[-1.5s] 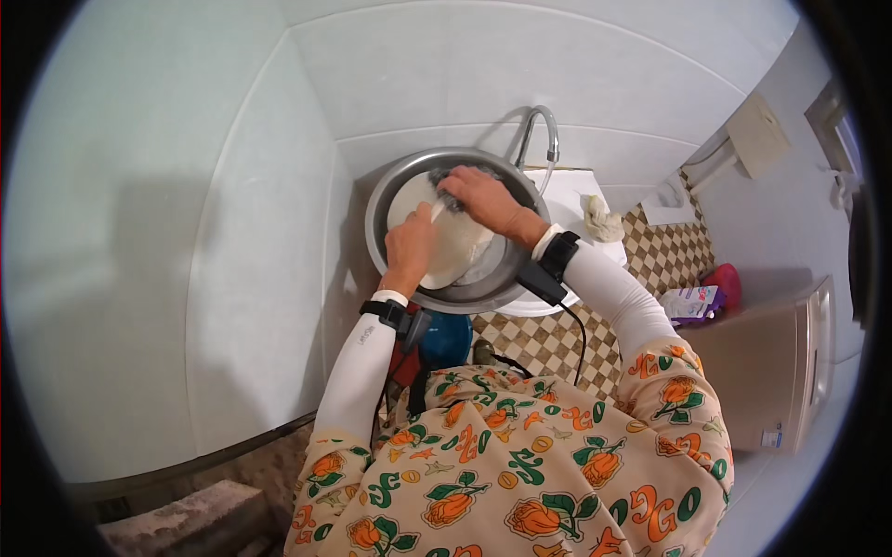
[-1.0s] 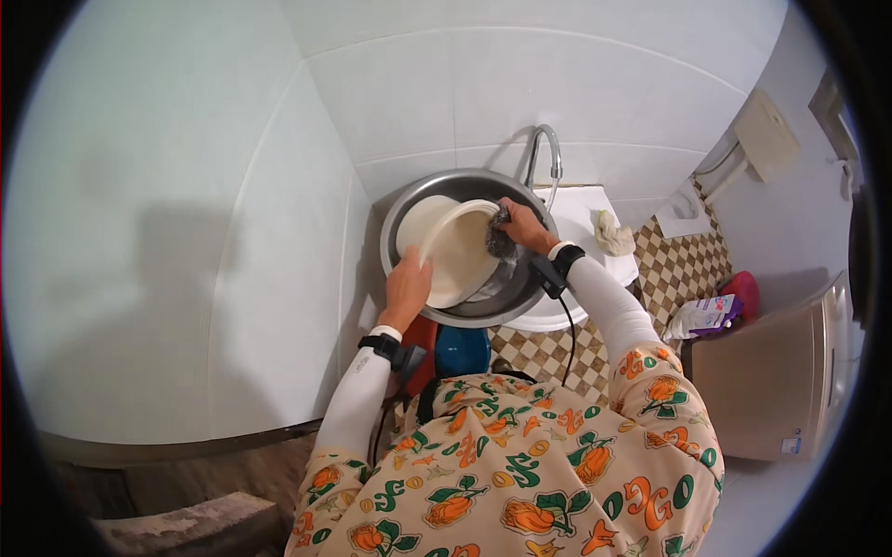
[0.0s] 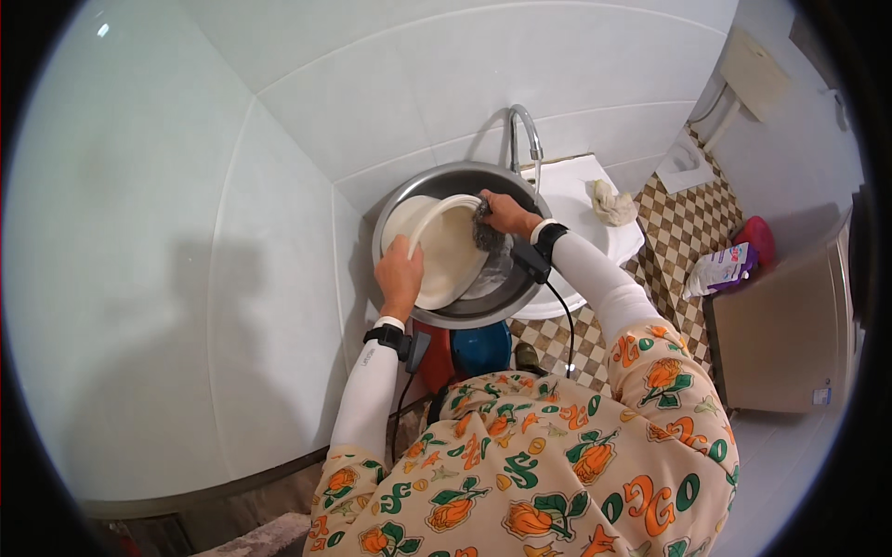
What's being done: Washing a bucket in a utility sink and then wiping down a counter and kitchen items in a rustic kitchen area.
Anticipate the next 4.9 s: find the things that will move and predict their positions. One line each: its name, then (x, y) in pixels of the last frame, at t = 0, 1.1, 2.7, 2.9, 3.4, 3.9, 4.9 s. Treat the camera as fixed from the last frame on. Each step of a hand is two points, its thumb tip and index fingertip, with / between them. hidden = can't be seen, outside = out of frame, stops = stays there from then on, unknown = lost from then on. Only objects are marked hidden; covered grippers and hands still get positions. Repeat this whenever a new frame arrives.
steel wool scrubber: (486, 228) (488, 231) (453, 212) (450, 234) (442, 243) (437, 275) (427, 264)
right hand: (480, 217)/(480, 202) (480, 220)/(479, 204) (456, 235)/(446, 220) (454, 249)/(443, 239) (446, 231)/(443, 235) (430, 268)/(417, 264) (416, 264)/(406, 260)

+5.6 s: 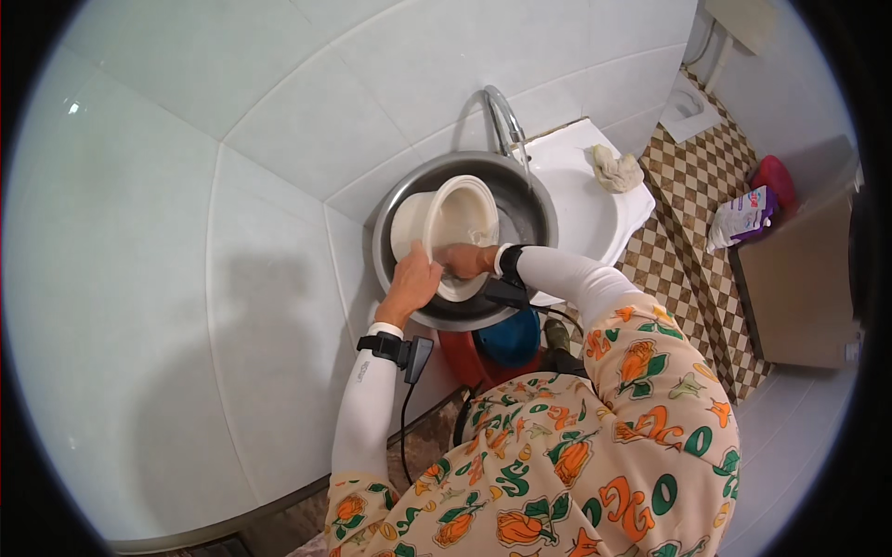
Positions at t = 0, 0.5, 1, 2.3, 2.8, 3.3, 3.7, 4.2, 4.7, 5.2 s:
steel wool scrubber: (442, 266) (460, 214) (463, 272) (472, 234) (473, 250) (493, 227) (490, 236) (491, 220) (484, 238) (494, 223)
left hand: (430, 262)/(420, 255) (437, 259)/(427, 250) (439, 253)/(425, 246) (446, 255)/(435, 246) (444, 249)/(433, 242) (445, 251)/(434, 241) (440, 250)/(431, 243) (461, 274)/(446, 267) (442, 213)/(431, 205) (444, 219)/(436, 187)
right hand: (444, 270)/(433, 267) (456, 241)/(451, 234) (477, 281)/(453, 280) (477, 260)/(462, 254) (471, 275)/(466, 267) (484, 262)/(480, 259) (480, 269)/(474, 266) (486, 253)/(473, 247) (485, 281)/(455, 265) (507, 269)/(477, 251)

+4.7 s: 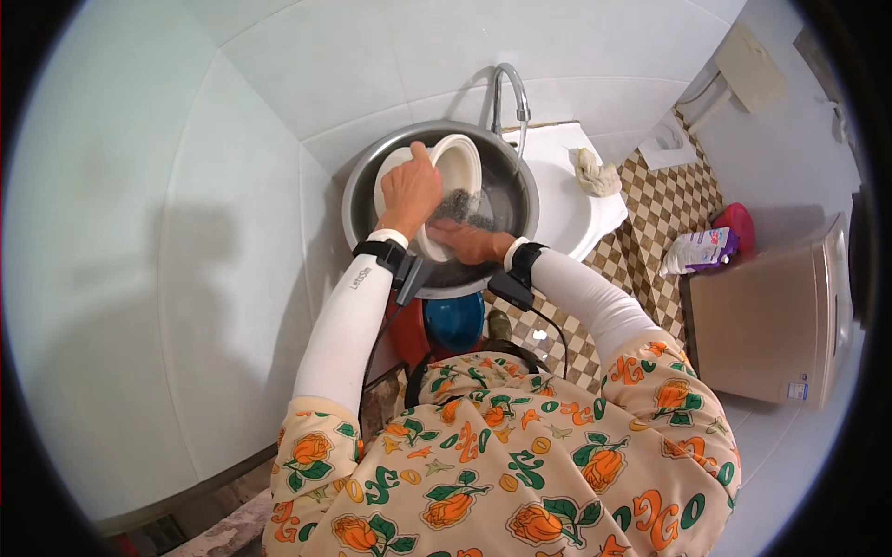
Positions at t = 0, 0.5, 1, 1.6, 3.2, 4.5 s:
steel wool scrubber: (459, 210) (472, 198) (475, 201) (469, 211) (450, 211) (498, 189)
left hand: (430, 172)/(421, 161) (431, 178)/(431, 145) (438, 162)/(442, 136) (420, 205)/(412, 202) (425, 182)/(424, 152) (434, 165)/(441, 142)
right hand: (452, 253)/(424, 231) (476, 246)/(448, 222) (479, 244)/(452, 222) (439, 259)/(436, 226) (430, 246)/(405, 220) (502, 211)/(501, 184)

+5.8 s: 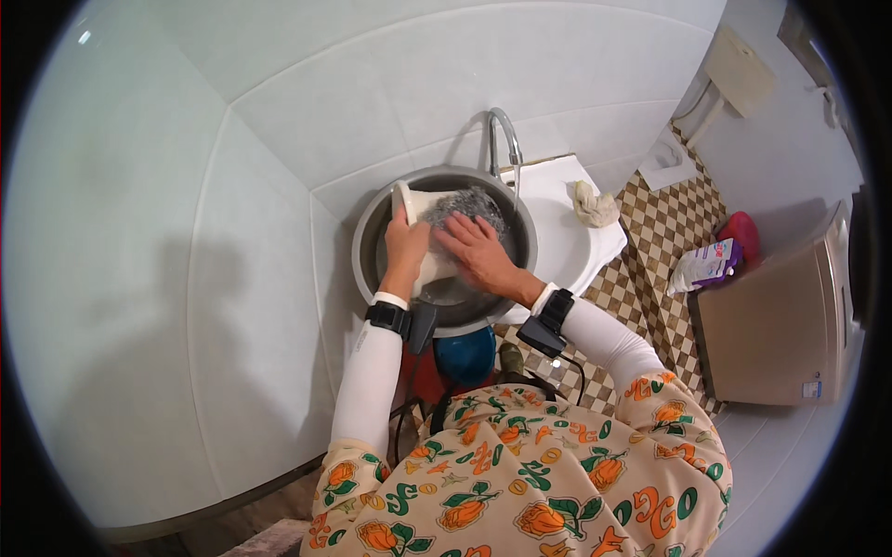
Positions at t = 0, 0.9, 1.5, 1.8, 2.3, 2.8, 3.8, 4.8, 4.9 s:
cream plastic bucket: (436, 237) (441, 246) (443, 256) (442, 256) (445, 255) (444, 259) (457, 260) (453, 263) (450, 261)
steel wool scrubber: (467, 212) (446, 207) (437, 192) (456, 215) (432, 192) (453, 213) (457, 207) (456, 210) (441, 208)
left hand: (422, 227)/(414, 199) (414, 242)/(422, 220) (435, 220)/(433, 208) (411, 202)/(416, 215) (414, 248)/(418, 236) (419, 219)/(422, 229) (431, 220)/(435, 231) (422, 233)/(425, 246) (418, 249)/(421, 255)
right hand: (466, 262)/(442, 228) (438, 248)/(426, 223) (436, 214)/(429, 199) (440, 253)/(427, 227) (435, 208)/(426, 199) (446, 253)/(430, 227) (455, 234)/(444, 210) (451, 239)/(439, 215) (446, 222)/(435, 206)

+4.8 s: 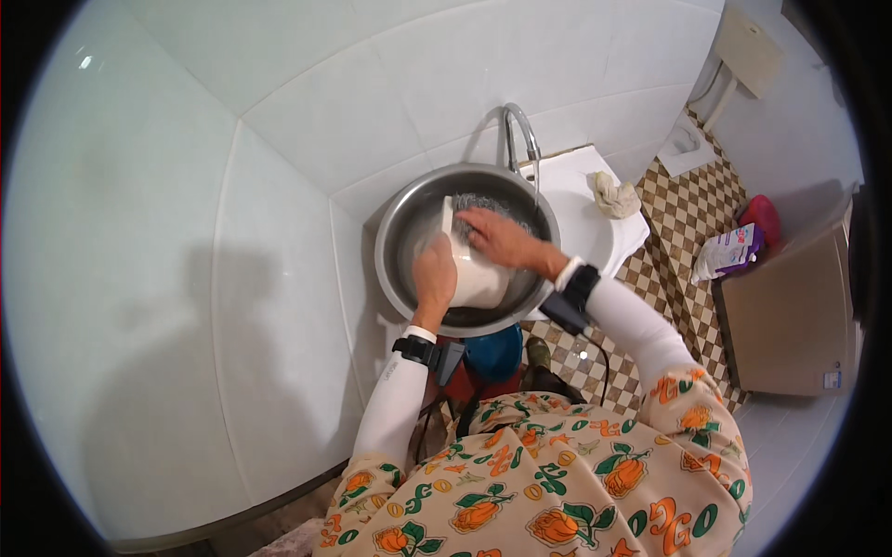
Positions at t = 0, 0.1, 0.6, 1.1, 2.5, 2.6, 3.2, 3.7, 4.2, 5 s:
cream plastic bucket: (475, 262) (472, 260) (471, 268) (477, 259) (469, 245) (473, 247) (460, 266) (476, 260) (459, 241) (471, 257)
steel wool scrubber: (475, 209) (460, 208) (480, 212) (465, 200) (483, 199) (483, 198) (485, 218) (469, 197) (488, 239) (466, 219)
left hand: (442, 234)/(446, 247) (439, 250)/(443, 255) (442, 225)/(463, 225) (451, 240)/(461, 239) (448, 201)/(456, 212) (454, 208)/(460, 217) (448, 216)/(456, 230) (437, 224)/(457, 237) (431, 200)/(455, 205) (422, 214)/(447, 210)
right hand: (472, 238)/(459, 215) (466, 221)/(454, 206) (468, 250)/(453, 225) (473, 211)/(463, 205) (476, 227)/(466, 215) (480, 220)/(472, 209) (481, 238)/(474, 222) (463, 209)/(459, 205) (471, 273)/(463, 254) (460, 242)/(455, 223)

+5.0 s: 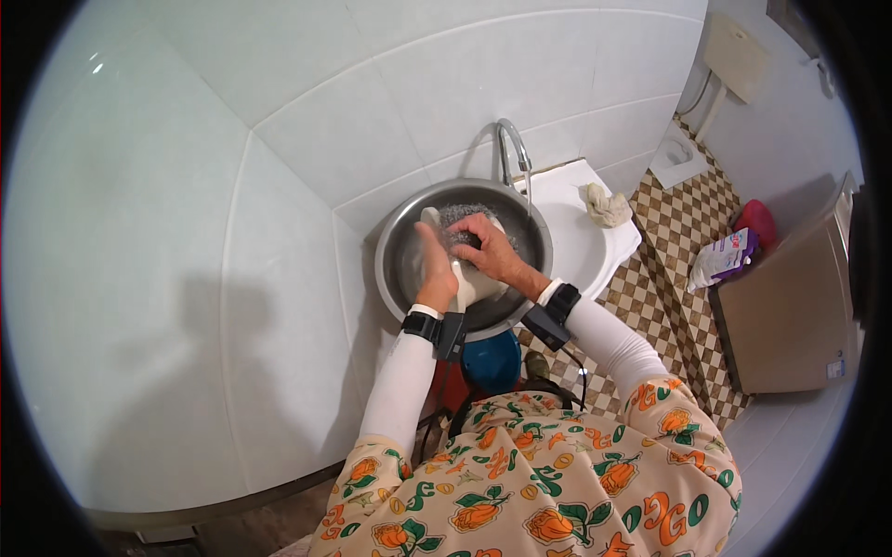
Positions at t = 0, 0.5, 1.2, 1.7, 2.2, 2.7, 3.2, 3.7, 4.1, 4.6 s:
cream plastic bucket: (470, 265) (477, 259) (482, 264) (484, 274) (486, 271) (491, 265) (481, 274) (491, 260) (485, 275) (489, 268)
steel wool scrubber: (464, 226) (447, 207) (457, 205) (468, 232) (462, 215) (469, 207) (475, 236) (469, 201) (478, 236) (472, 220)
left hand: (422, 222)/(447, 220) (497, 272)/(476, 255) (479, 293)/(469, 272) (487, 262)/(473, 251) (486, 271)/(471, 253) (484, 287)/(478, 270) (480, 271)/(472, 247) (489, 301)/(479, 275) (490, 278)/(484, 256) (487, 296)/(479, 277)
right hand: (458, 248)/(454, 230) (450, 224)/(448, 216) (453, 215)/(456, 208) (464, 254)/(464, 236) (459, 235)/(465, 222) (461, 226)/(472, 214) (466, 261)/(470, 243) (462, 210)/(467, 209) (473, 260)/(470, 244) (471, 239)/(471, 227)

